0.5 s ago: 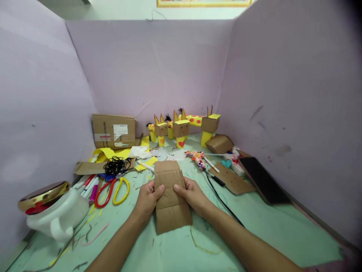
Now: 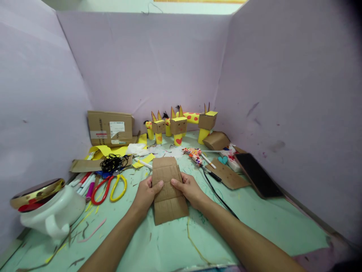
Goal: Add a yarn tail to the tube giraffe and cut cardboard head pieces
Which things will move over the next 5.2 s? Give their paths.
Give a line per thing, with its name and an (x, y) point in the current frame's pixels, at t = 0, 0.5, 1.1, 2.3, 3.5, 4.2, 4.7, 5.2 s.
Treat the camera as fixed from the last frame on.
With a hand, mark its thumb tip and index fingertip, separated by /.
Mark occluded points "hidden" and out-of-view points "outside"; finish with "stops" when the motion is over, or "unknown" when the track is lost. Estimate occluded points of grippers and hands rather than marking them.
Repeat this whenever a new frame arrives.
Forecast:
creased brown cardboard piece: (168, 190) (168, 190) (169, 190) (169, 190) (192, 158) (198, 160) (201, 162) (181, 168)
red and yellow handled scissors: (111, 184) (111, 184) (111, 184) (111, 184) (111, 184) (111, 184) (114, 182) (93, 170)
left hand: (167, 181)/(165, 178) (166, 181)/(165, 177) (166, 180)/(165, 176) (166, 181)/(164, 176) (158, 177)/(160, 180) (176, 172)/(179, 174) (118, 188)/(117, 184) (97, 163)/(108, 163)
right hand: (170, 181)/(169, 177) (170, 180)/(169, 178) (171, 180)/(169, 177) (171, 180)/(168, 176) (203, 150)/(199, 148) unknown

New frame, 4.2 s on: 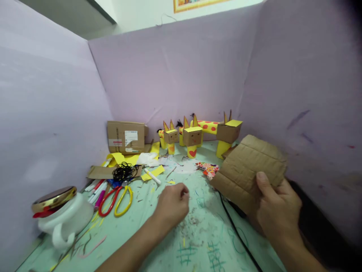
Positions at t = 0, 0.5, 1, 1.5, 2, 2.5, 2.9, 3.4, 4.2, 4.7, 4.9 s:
creased brown cardboard piece: (210, 185) (215, 186) (189, 191) (180, 199) (184, 201) (184, 201) (180, 201) (173, 212) hidden hidden (168, 209)
red and yellow handled scissors: (118, 196) (121, 195) (103, 181) (119, 200) (118, 212) (90, 222) (122, 199) (147, 199) hidden hidden (141, 198)
black smartphone: (317, 227) (317, 227) (317, 227) (317, 227) (317, 227) (317, 227) (317, 227) (317, 227) (305, 222) (332, 253) outside
left hand: (182, 194)/(187, 197) (122, 202)/(122, 197) (104, 175)/(112, 177) (125, 188)/(127, 193) (122, 217)/(131, 199) (95, 217)/(104, 212) (138, 197)/(137, 184) (166, 202)/(157, 187) unknown

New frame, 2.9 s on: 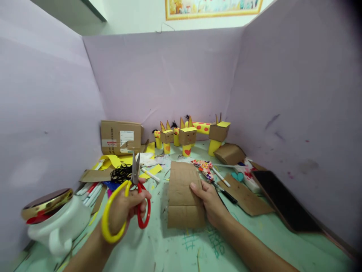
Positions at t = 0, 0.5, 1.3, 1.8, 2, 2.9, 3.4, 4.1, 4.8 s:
creased brown cardboard piece: (185, 195) (180, 205) hidden hidden (173, 204) (171, 191) (168, 193) (173, 185) (176, 181)
red and yellow handled scissors: (132, 195) (153, 195) hidden hidden (146, 195) (145, 191) stops
black smartphone: (283, 199) (283, 199) (284, 204) (303, 224) (315, 239) (286, 213) stops
left hand: (150, 191)/(145, 180) (173, 196)/(162, 184) unknown
right hand: (191, 185)/(187, 181) (186, 192)/(181, 188) (251, 160)/(254, 170) (265, 170)/(263, 183) (267, 179)/(268, 195) (173, 183)/(172, 173) (170, 189)/(169, 178) (173, 184)/(176, 176) (176, 183)/(178, 172)

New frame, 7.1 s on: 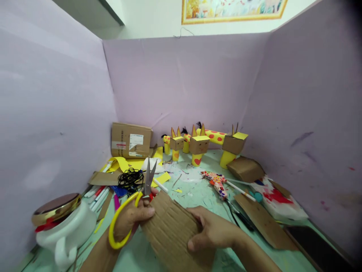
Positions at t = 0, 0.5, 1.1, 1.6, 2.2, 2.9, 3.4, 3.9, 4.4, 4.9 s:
creased brown cardboard piece: (175, 233) (177, 192) (190, 188) (185, 199) (185, 198) (180, 206) stops
red and yellow handled scissors: (141, 201) (135, 210) (154, 213) (155, 213) (154, 213) (150, 208) (149, 209) (149, 208) (151, 208) (153, 205)
left hand: (154, 204)/(154, 189) (151, 195)/(141, 194) (170, 206)/(160, 199) (171, 209)/(164, 201) (171, 208)/(163, 201) (167, 209)/(159, 198) (166, 208)/(158, 197) (166, 208)/(157, 197) (169, 210)/(160, 197) (165, 212)/(160, 197)
right hand: (195, 254)/(180, 231) (201, 205)/(190, 185) (195, 192)/(196, 176) (186, 207)/(188, 186) (185, 209)/(187, 187) (183, 211)/(183, 192) (184, 211)/(183, 193) (183, 214)/(183, 198) (187, 210)/(187, 196) (185, 211)/(186, 197)

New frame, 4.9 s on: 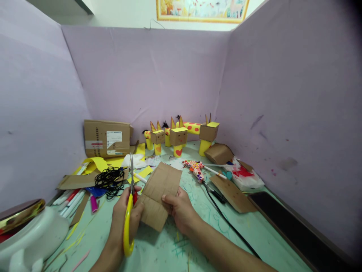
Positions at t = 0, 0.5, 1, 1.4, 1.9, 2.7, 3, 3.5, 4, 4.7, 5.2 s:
creased brown cardboard piece: (160, 196) (163, 192) (165, 190) (166, 186) (181, 164) (184, 157) (182, 158) (164, 195) (165, 197) (165, 197) (169, 163)
red and yellow handled scissors: (131, 198) (131, 198) (130, 201) (129, 198) (133, 199) (149, 210) (149, 210) (128, 191) (143, 198) (119, 195) (121, 198)
left hand: (144, 202)/(140, 189) (145, 202)/(139, 189) (145, 201)/(139, 191) (144, 200)/(139, 190) (145, 193)/(143, 188) (148, 213)/(156, 193) (150, 215)/(158, 194) (118, 201)/(130, 179) (132, 201)/(146, 186) (119, 195)/(121, 179) (128, 195)/(127, 182)
right hand: (163, 197)/(166, 185) (167, 193)/(169, 178) (169, 189)/(173, 175) (169, 187)/(174, 172) (185, 168)/(187, 160) (188, 166)/(190, 158) (186, 167)/(188, 161) (172, 188)/(173, 191) (168, 193)/(168, 191) (176, 183)/(183, 188) (175, 179)/(177, 171)

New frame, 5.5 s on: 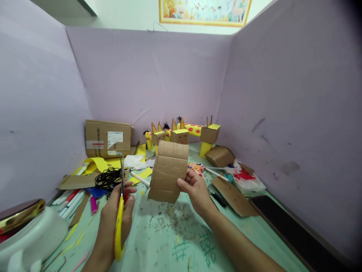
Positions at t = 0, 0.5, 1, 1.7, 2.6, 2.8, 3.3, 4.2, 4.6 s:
creased brown cardboard piece: (169, 172) (160, 191) (157, 193) (198, 153) (183, 162) stops
red and yellow handled scissors: (122, 199) (123, 201) (120, 202) (147, 210) (148, 213) (148, 213) (147, 212) (147, 215) (147, 217)
left hand: (135, 193)/(131, 185) (142, 194)/(135, 188) (137, 193)/(132, 188) (152, 212)/(157, 193) (152, 217)/(163, 198) (151, 216)/(163, 199) (149, 219)/(162, 202) (145, 227)/(153, 223) (148, 225)/(155, 222)
right hand: (176, 180)/(177, 172) (169, 194)/(168, 185) (165, 200)/(161, 188) (203, 160)/(205, 154) (190, 170)/(190, 160) (188, 171)/(188, 162) (187, 172)/(188, 165) stops

